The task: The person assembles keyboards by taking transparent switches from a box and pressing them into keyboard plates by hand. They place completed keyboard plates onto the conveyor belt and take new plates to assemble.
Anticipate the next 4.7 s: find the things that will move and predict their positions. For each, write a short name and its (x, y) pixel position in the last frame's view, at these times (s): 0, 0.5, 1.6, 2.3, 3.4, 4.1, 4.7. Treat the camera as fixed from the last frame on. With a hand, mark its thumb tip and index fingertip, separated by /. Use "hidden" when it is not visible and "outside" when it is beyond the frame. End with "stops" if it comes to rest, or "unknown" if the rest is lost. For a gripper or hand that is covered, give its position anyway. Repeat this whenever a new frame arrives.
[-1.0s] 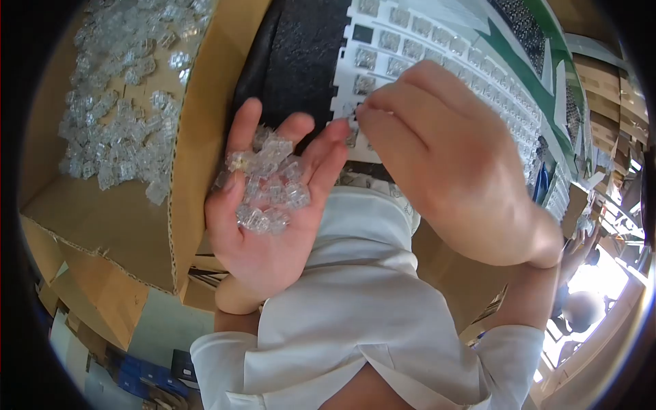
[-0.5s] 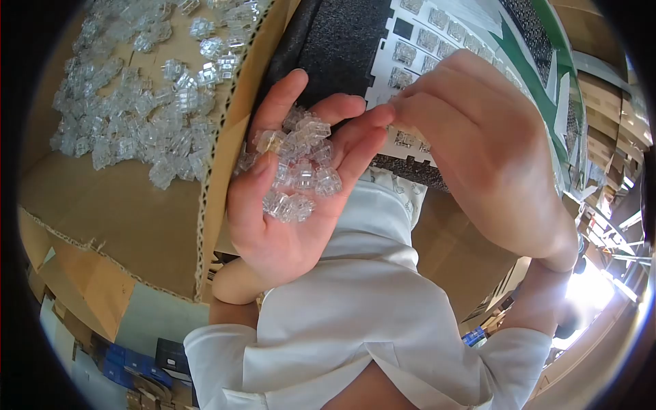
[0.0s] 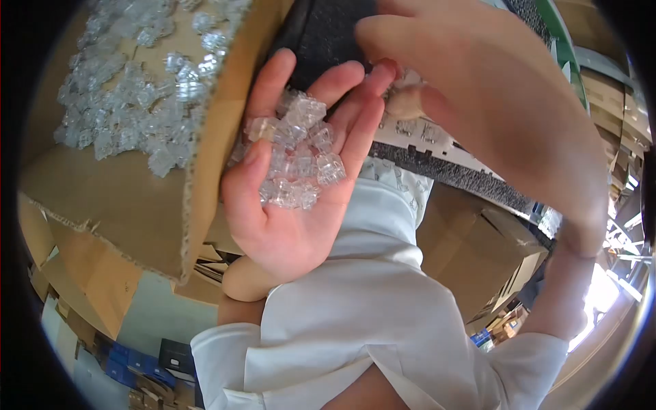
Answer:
white keyboard plate: (466, 113) (466, 113) (466, 113) (466, 113) (503, 78) (615, 163) hidden
handful of transparent switches: (294, 152) (299, 121) (317, 64) (306, 72) (329, 136) (434, 93) hidden
transparent switch: hidden hidden (403, 39) (403, 39) (422, 70) (615, 190) hidden
transparent switch: (329, 169) (343, 148) (427, 8) (403, 12) hidden hidden hidden
left hand: (240, 155)/(283, 39) (234, 113)/(283, 9) (302, 52)/(328, 84) (291, 55)/(321, 90) (375, 140)/(386, 124) (464, 87)/(454, 82) unknown
right hand: (417, 84)/(407, 55) (367, 192)/(359, 159) (448, 24)/outside (432, 24)/(427, 2) (442, 21)/outside (566, 82)/(578, 46) unknown

